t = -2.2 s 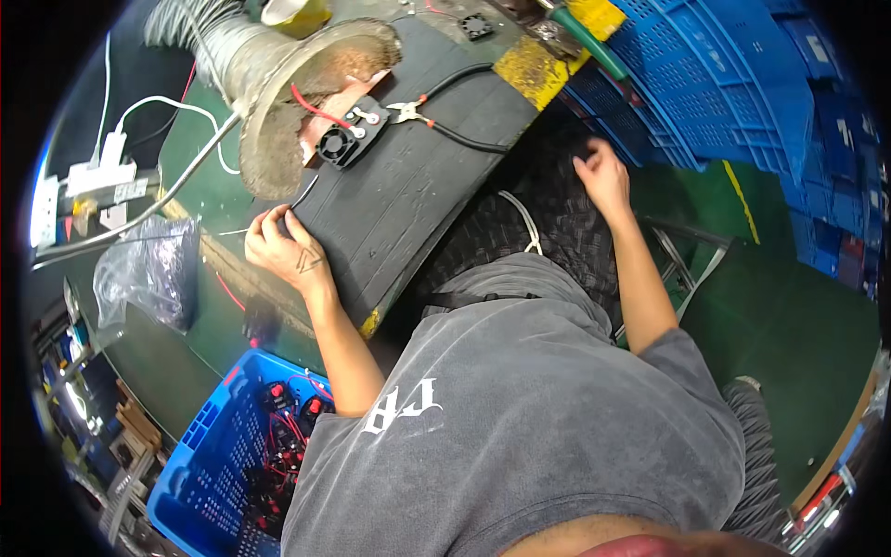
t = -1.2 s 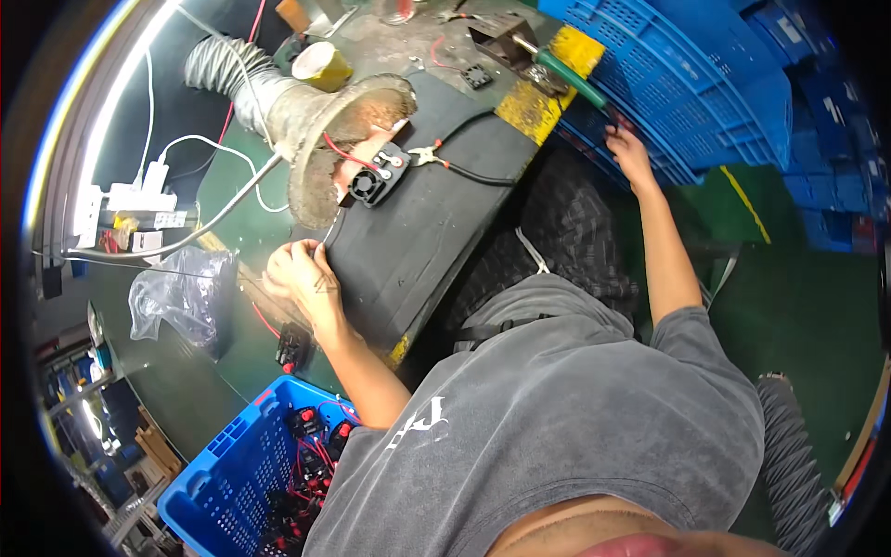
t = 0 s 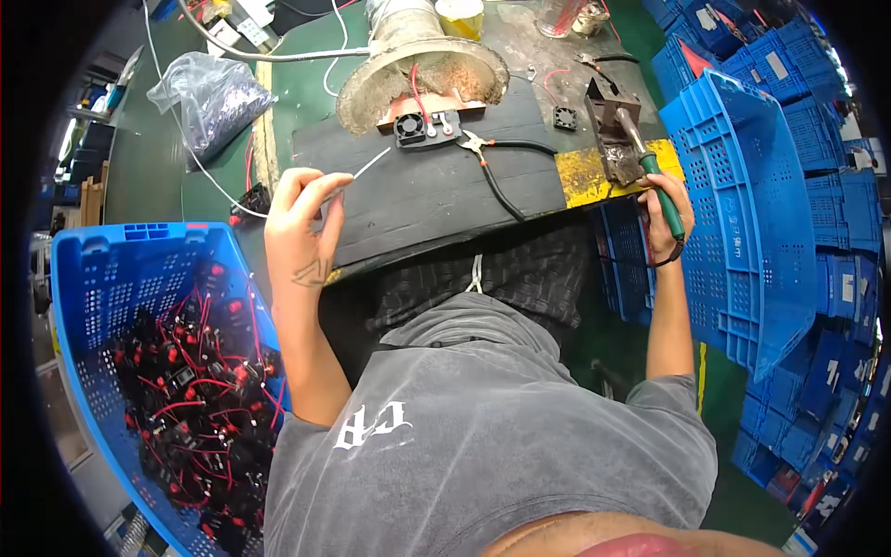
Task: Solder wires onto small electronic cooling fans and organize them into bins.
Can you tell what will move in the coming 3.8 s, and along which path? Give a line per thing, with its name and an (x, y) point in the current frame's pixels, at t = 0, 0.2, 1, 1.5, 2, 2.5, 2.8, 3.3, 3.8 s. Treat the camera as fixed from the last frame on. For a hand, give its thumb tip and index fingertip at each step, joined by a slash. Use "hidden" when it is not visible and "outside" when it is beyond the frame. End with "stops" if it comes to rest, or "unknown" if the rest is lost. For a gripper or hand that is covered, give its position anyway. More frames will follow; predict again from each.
green-handled soldering iron: (647, 162) (661, 175) (631, 236) (638, 195) (624, 174) (620, 165) (619, 161) (617, 155) (622, 154)
silver solder wire: (348, 181) (364, 170) (328, 161) (330, 153) (329, 153) (332, 156) (331, 155) (335, 154) (338, 154)
left hand: (338, 197)/(345, 178) (359, 181)/(362, 165) (390, 165)/(398, 151) (389, 158)/(411, 129) (390, 163)/(412, 128) (394, 161)/(412, 127) (393, 159)/(412, 125) (395, 153)/(414, 122) (399, 153)/(417, 125)
right hand: (652, 191)/(650, 176) (674, 209)/(675, 195) (646, 270)/(638, 241) (661, 197)/(631, 167) (638, 158)/(605, 141) (634, 146)/(598, 134) (630, 138)/(594, 128) stops

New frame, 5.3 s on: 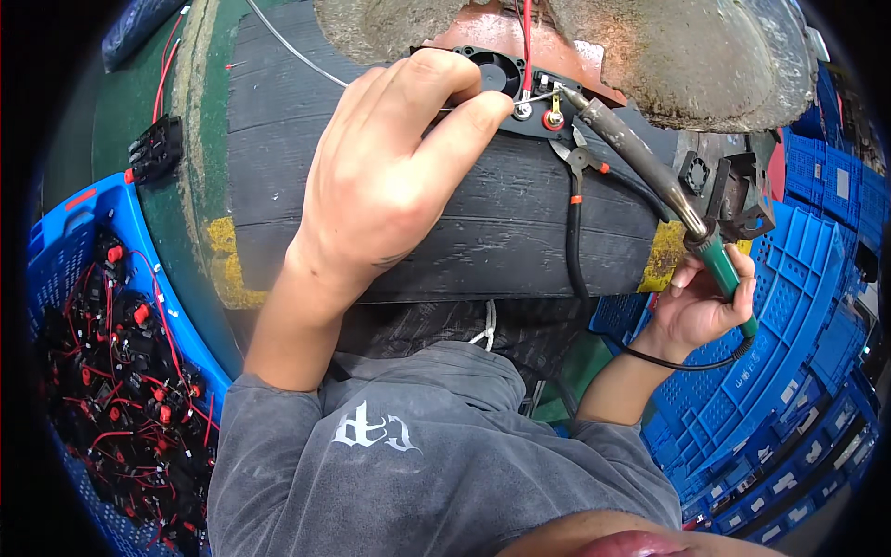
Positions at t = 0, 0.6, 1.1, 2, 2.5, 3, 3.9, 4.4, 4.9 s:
left hand: (454, 122)/(499, 96) (457, 132)/(501, 100) (463, 135)/(504, 102) (470, 124)/(516, 91) (470, 124)/(515, 93) (464, 131)/(516, 96) (461, 124)/(509, 93) (458, 124)/(509, 96) (464, 128)/(518, 110)
right hand: (752, 289)/(730, 244) (756, 282)/(732, 244) (757, 278)/(731, 239) (755, 273)/(730, 232) (755, 276)/(730, 239) (757, 281)/(733, 244) (758, 282)/(735, 243) (757, 272)/(732, 230) (747, 277)/(727, 236)

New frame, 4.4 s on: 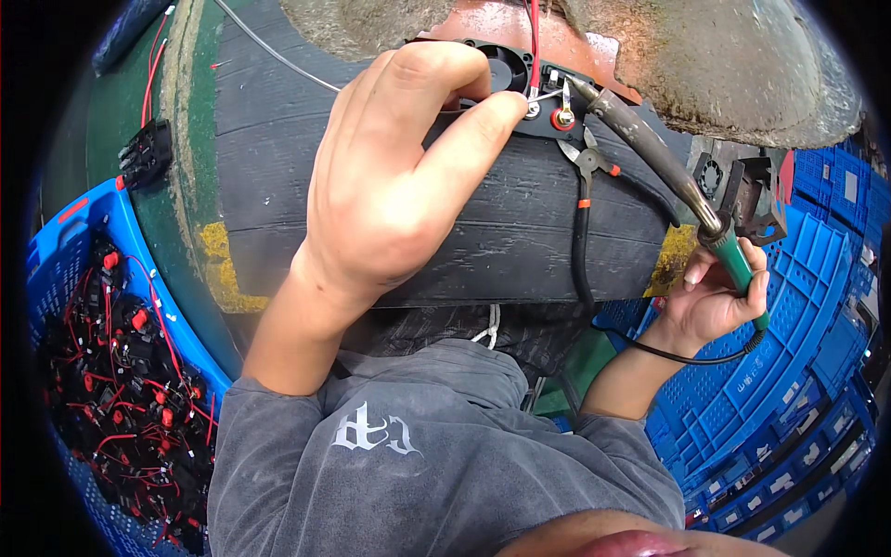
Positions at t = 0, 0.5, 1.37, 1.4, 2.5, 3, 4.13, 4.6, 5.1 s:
green-handled soldering iron: (713, 227) (715, 231) (681, 194) (682, 193) hidden (685, 164) (680, 181) (676, 181) (678, 192)
silver solder wire: (333, 88) (319, 94) (244, 56) (244, 58) (287, 42) stops
black fan assembly with red wires: (528, 88) (528, 88) (528, 88) (528, 88) (508, 386) (120, 323) outside stops
black fan assembly with red wires: (146, 153) (146, 153) (146, 153) (146, 153) (146, 153) hidden (157, 140) (91, 250) (335, 428)
left hand: (457, 123)/(513, 93) (463, 128)/(523, 110) (473, 70)/(485, 36) (488, 65)/(502, 32) (458, 352)/(515, 345) (122, 276)/(101, 232) (162, 154)/(161, 102) (83, 277)/(65, 199) (278, 432)/(239, 322)
right hand: (766, 281)/(744, 237) (757, 286)/(738, 243) (722, 252)/(702, 211) (722, 249)/(702, 208) unknown

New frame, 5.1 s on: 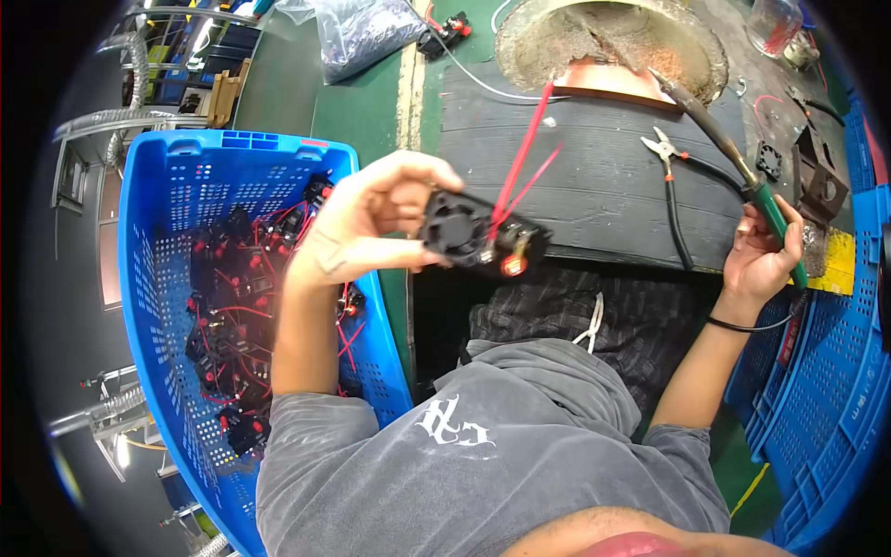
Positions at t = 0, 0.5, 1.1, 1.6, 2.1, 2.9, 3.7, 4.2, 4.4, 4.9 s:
green-handled soldering iron: (753, 184) (750, 182) (756, 187) (757, 187) (760, 192) (765, 191) (781, 211) (778, 207) (776, 201) (772, 199)
silver solder wire: (489, 88) (489, 88) (489, 88) (489, 88) (489, 88) (483, 127) (508, 112) stops
black fan assembly with red wires: (483, 234) (600, 133) (607, 107) (612, 109) stops
left hand: (435, 260)/(450, 179) (568, 155)/(577, 102) (581, 116)/(569, 73) (597, 133)/(573, 92) (589, 132)/(564, 100) (571, 181)/(577, 175) (601, 122)/(607, 115) (594, 124)/(602, 105) stops
right hand: (797, 226)/(775, 194) (794, 224)/(772, 193) (799, 230)/(778, 199) (801, 231)/(778, 198) (803, 232)/(780, 200) (807, 235)/(784, 202) (826, 258)/(801, 220) (831, 245)/(804, 212) (829, 237)/(801, 207) (828, 229)/(798, 200)

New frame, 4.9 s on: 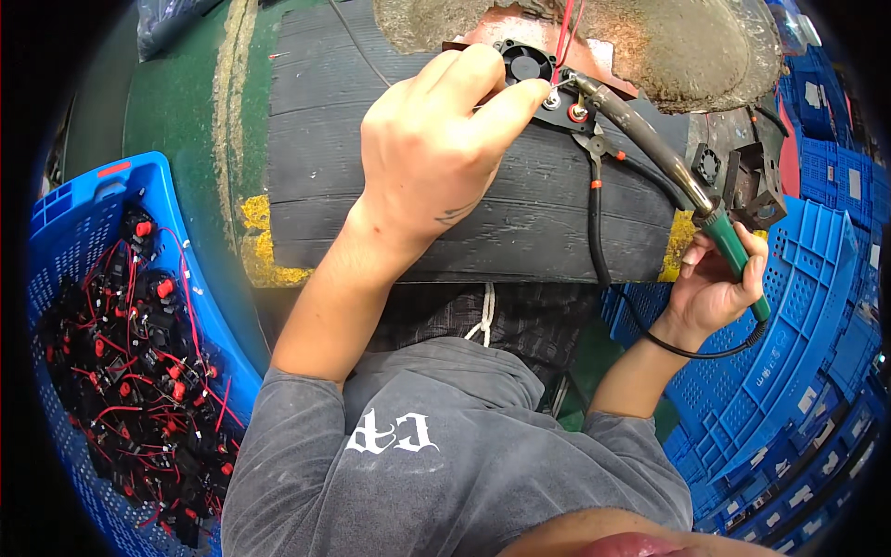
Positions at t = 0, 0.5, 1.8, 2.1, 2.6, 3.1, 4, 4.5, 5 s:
silver solder wire: (384, 81) (391, 77) (393, 75) (401, 72) (409, 73) (411, 71) stops
left hand: (516, 105)/(540, 84) (521, 102)/(543, 83) (521, 98)/(536, 83) (528, 100)/(540, 85) stops

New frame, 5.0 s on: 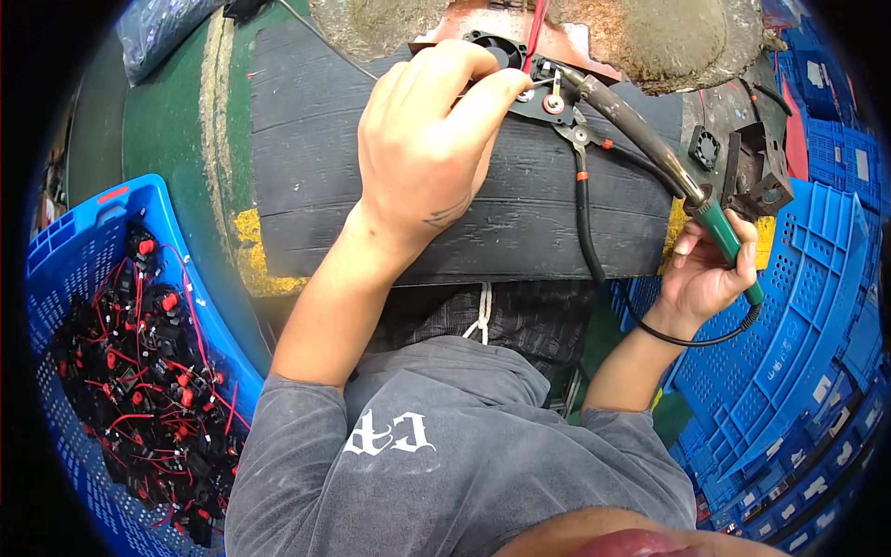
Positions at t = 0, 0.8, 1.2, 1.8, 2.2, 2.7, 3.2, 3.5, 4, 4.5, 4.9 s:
green-handled soldering iron: (699, 201) (707, 201) (704, 199) (702, 199) (704, 203) (704, 200) (710, 198) (728, 232) (740, 343) (709, 326) (703, 325)
silver solder wire: (372, 75) (377, 75) (375, 67) (376, 67) (377, 67) (374, 69) (345, 86) (334, 89) (315, 77) (297, 70) (305, 62)
left hand: (506, 95)/(516, 78) (502, 95)/(521, 74) (501, 88)/(524, 76) (505, 93)/(519, 94) (490, 95)/(505, 98) (488, 96)/(504, 98) (486, 105)/(502, 103) (483, 96)/(491, 86) (484, 79)/(466, 64) (455, 60)/(444, 52) (450, 57)/(436, 48)
right hand: (757, 250)/(730, 210) (765, 255)/(736, 212) (760, 250)/(733, 208) (760, 254)/(730, 206) (760, 258)/(731, 212) (764, 257)/(733, 211) (764, 255)/(738, 211) (770, 285)/(754, 244) (745, 387)/(745, 354) (712, 363)/(712, 337) (706, 363)/(707, 339)

